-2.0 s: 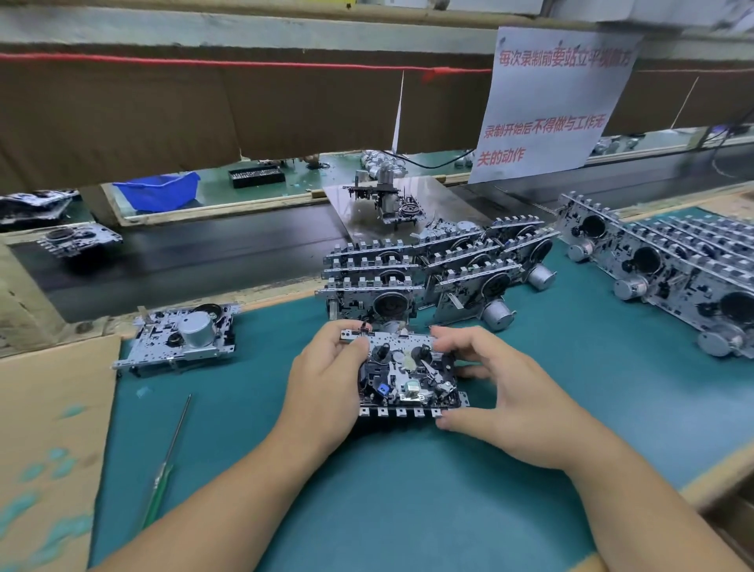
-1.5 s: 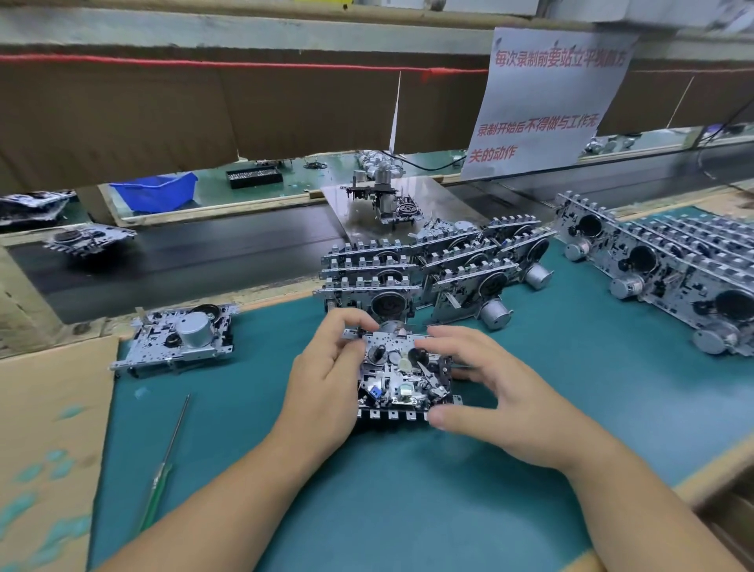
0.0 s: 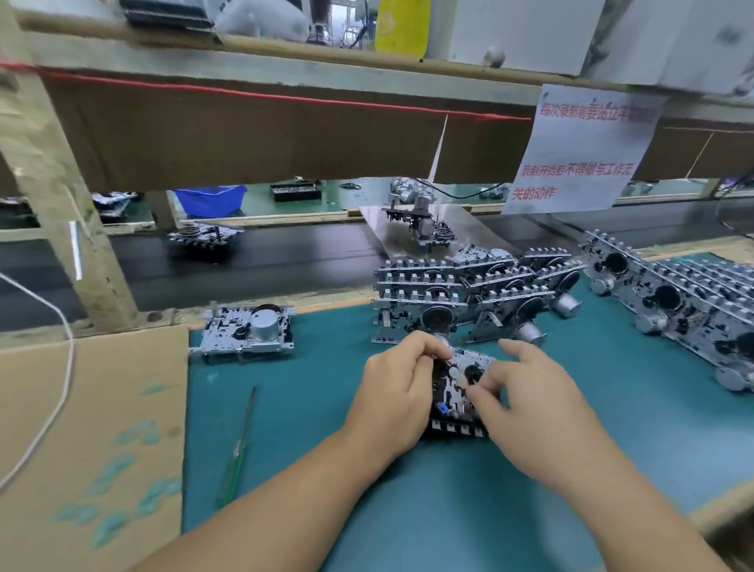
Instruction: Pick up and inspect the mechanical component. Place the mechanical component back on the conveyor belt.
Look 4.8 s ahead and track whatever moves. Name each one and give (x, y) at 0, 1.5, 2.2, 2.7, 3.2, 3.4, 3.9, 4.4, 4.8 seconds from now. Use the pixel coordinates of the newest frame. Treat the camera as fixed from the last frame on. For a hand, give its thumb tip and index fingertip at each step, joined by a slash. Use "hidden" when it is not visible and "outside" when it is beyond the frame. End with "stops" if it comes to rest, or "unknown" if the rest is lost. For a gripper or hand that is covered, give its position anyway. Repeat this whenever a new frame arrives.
metal cassette mechanism: (459, 392) (445, 363) (675, 190) (538, 209) (88, 341) (108, 323) (92, 342) (99, 340) (99, 340)
metal cassette mechanism: (245, 330) (245, 330) (245, 330) (245, 330) (245, 330) (245, 330) (245, 330) (238, 329) (349, 374)
left hand: (419, 355)/(451, 358) (403, 352)/(433, 344) (632, 352)/(624, 348) (607, 351)/(584, 363) (251, 431)/(223, 460) (242, 444)/(213, 469) (235, 442)/(202, 474) (235, 443)/(197, 478) (225, 433)/(200, 463)
right hand: (467, 382)/(478, 410) (425, 388)/(423, 309) (675, 190)/(694, 177) (553, 206)/(553, 185) (108, 327)/(122, 304) (134, 318)/(142, 307) (106, 326)/(112, 306) (257, 329)/(254, 316) (361, 339)/(353, 321)

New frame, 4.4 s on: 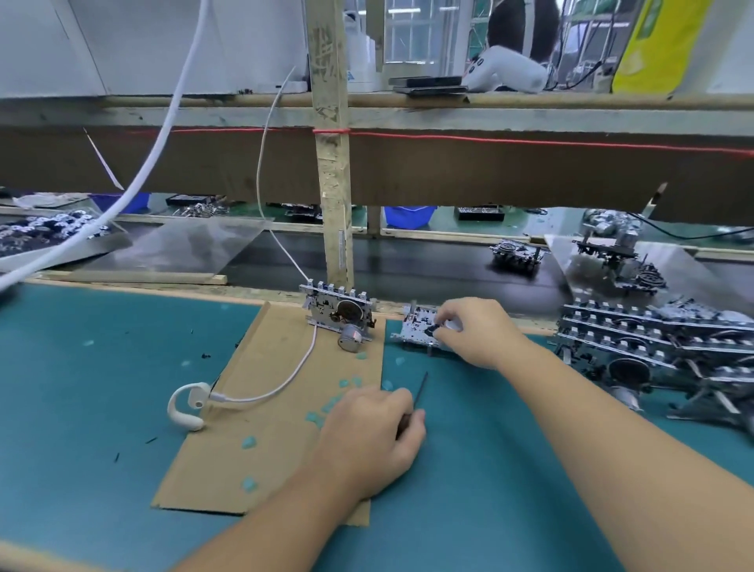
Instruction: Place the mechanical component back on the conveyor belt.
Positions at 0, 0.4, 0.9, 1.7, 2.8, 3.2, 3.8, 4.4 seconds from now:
metal cassette mechanism: (429, 328) (541, 394) (590, 485) (570, 452) (600, 443) (606, 443) (587, 444) (589, 448)
left hand: (419, 416)/(392, 430) (417, 405)/(394, 421) (553, 409)/(557, 385) (576, 393)/(570, 400) (596, 405)/(591, 442) (606, 408)/(596, 438) (562, 381)/(580, 395) (554, 383)/(572, 394)
right hand: (441, 332)/(439, 321) (554, 368)/(545, 350) (599, 450)/(611, 393) (528, 483)/(570, 386) (565, 494)/(597, 382) (559, 500)/(601, 381) (554, 487)/(610, 379) (559, 505)/(590, 388)

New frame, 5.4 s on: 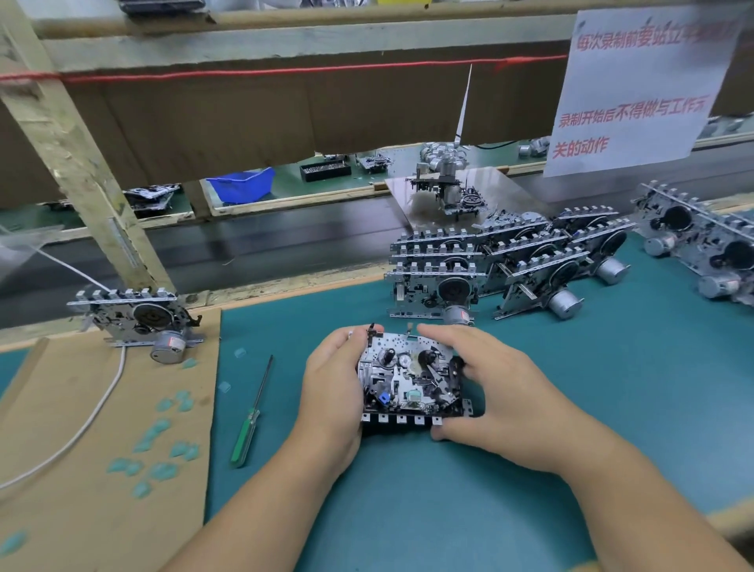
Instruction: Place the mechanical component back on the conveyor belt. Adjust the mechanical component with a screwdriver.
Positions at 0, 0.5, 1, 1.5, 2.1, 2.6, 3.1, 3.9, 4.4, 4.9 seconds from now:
metal cassette mechanism: (409, 377) (407, 380) (410, 382) (408, 382) (403, 375) (387, 371) (396, 367) (425, 340) (434, 358) (431, 358)
left hand: (363, 332)/(384, 332) (364, 330)/(381, 331) (406, 344)/(401, 336) (389, 364)/(400, 330) (371, 359)/(384, 330) (383, 343)/(382, 326) (364, 318)/(366, 324) (377, 313)/(376, 316) (383, 335)/(368, 311) (375, 336)/(358, 316)
right hand: (429, 434)/(414, 327) (435, 440)/(420, 351) (442, 428)/(443, 382) (444, 428)/(450, 386) (412, 398)/(434, 416) (346, 366)/(349, 366) (381, 418)/(367, 325) (437, 342)/(434, 329) (442, 324)/(445, 345) (444, 327)/(445, 348)

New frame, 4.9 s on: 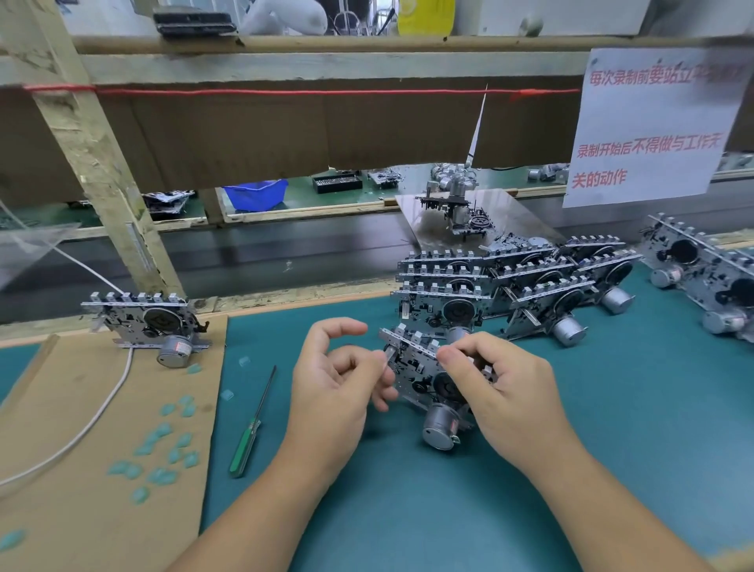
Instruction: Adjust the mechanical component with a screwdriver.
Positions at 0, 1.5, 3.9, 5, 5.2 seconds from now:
metal cassette mechanism: (434, 380) (452, 404) hidden (426, 401) (423, 400)
green-handled screwdriver: (254, 423) (254, 423) hidden (444, 348) (432, 356)
left hand: (379, 355)/(363, 333) (430, 386)/(421, 348) unknown
right hand: (448, 350)/(447, 371) (444, 357)/(443, 353) unknown

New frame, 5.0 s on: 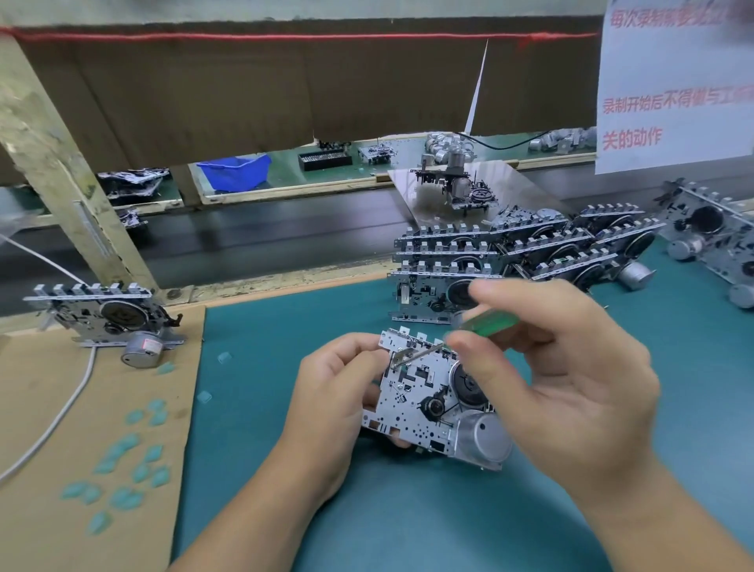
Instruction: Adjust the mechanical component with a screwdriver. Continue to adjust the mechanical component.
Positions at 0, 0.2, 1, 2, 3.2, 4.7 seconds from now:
green-handled screwdriver: (454, 337) (440, 347) (470, 323) (458, 335) hidden (457, 332)
right hand: (456, 331)/(477, 287) (465, 332)/(467, 291) (504, 313)/(512, 256) (482, 320)/(484, 274) unknown

